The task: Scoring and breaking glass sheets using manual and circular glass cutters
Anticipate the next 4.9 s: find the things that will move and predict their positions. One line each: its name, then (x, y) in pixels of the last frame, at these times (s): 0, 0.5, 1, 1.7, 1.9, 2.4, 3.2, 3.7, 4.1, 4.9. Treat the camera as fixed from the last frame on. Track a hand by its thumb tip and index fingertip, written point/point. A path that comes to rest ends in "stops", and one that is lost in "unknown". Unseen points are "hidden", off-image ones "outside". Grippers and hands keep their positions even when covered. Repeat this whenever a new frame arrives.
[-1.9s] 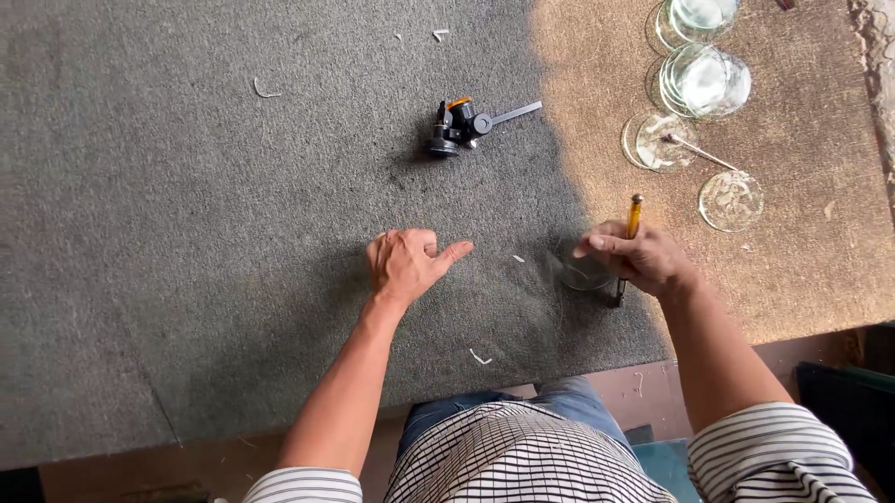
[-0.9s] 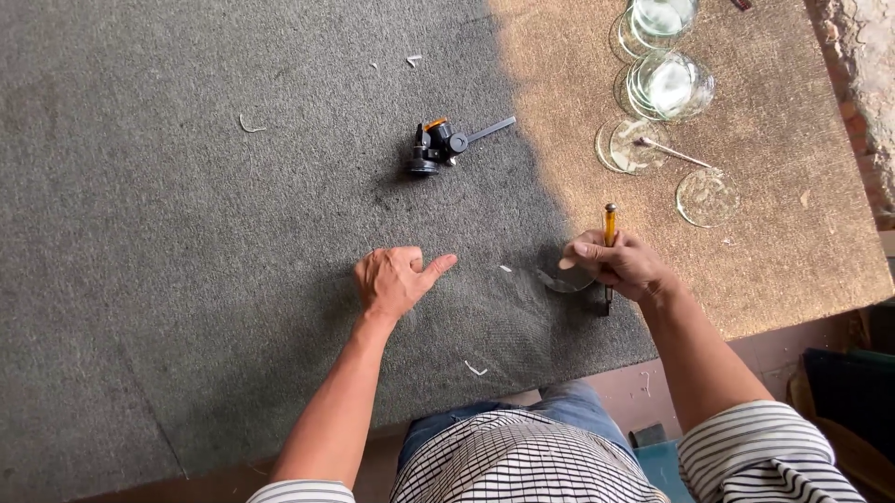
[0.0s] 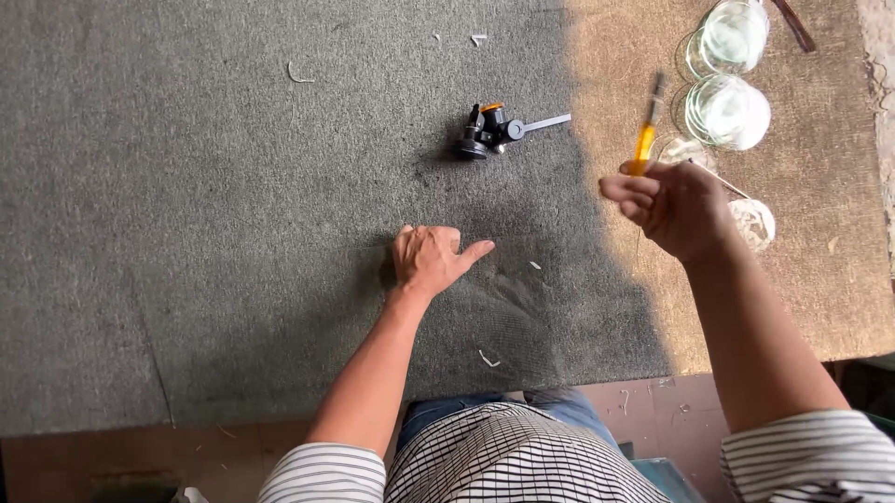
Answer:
yellow-handled glass cutter: (645, 142) (596, 159) (571, 183) (712, 152) (659, 226) (639, 231) (700, 309) (795, 357) (810, 351) (744, 354)
clear glass disc: (599, 272) (599, 272) (599, 272) (599, 272) (599, 272) (599, 272) (636, 299) (616, 312) (627, 292) (632, 288)
left hand: (494, 239)/(450, 258) (490, 242)/(443, 263) (490, 245)/(441, 264) (490, 244)/(440, 261) (491, 244)/(439, 261) (489, 246)/(439, 262) (646, 315)/(633, 311) (623, 304)/(617, 299) (622, 285)/(603, 259) (629, 288)/(607, 272)
right hand: (654, 163)/(624, 171) (567, 183)/(570, 188) (557, 186)/(558, 210) (668, 161)/(661, 170) (620, 230)/(621, 234) (609, 236)/(610, 247) (680, 292)/(671, 302) (786, 362)/(763, 342) (767, 348)/(760, 339) (716, 340)/(717, 337)

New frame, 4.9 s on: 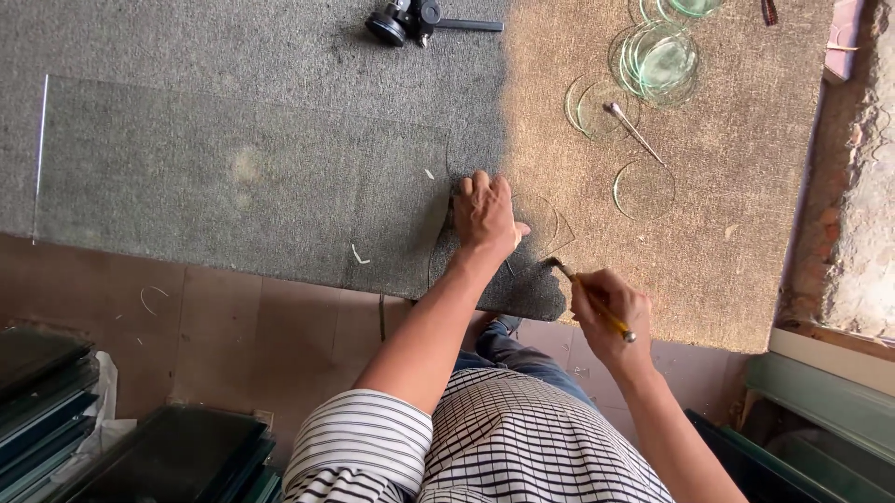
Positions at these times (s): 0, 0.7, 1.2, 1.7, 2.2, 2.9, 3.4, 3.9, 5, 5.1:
yellow-handled glass cutter: (593, 300) (572, 288) (650, 386) (729, 484) outside outside (725, 471) (684, 411) (733, 228) (714, 203)
clear glass disc: (526, 228) (523, 224) (557, 268) (595, 318) (639, 375) (654, 389) (585, 216) (593, 171) (600, 54) (600, 54)
left hand: (522, 226)/(503, 203) (522, 225)/(500, 200) (575, 218)/(560, 204) (633, 311)/(622, 326) (666, 392)/(653, 385) (687, 408)/(675, 396) (597, 236)/(590, 219) (613, 195)/(600, 164) (614, 166)/(594, 134) (547, 249)/(523, 221)
right hand: (572, 281)/(576, 281) (560, 275)/(569, 284) (659, 255)/(654, 251) (717, 496)/(699, 459) (761, 483)/(745, 469) (769, 496)/(748, 478) (699, 441)/(674, 433) (672, 405)/(651, 399) (690, 238)/(693, 247) (680, 218)/(687, 201)

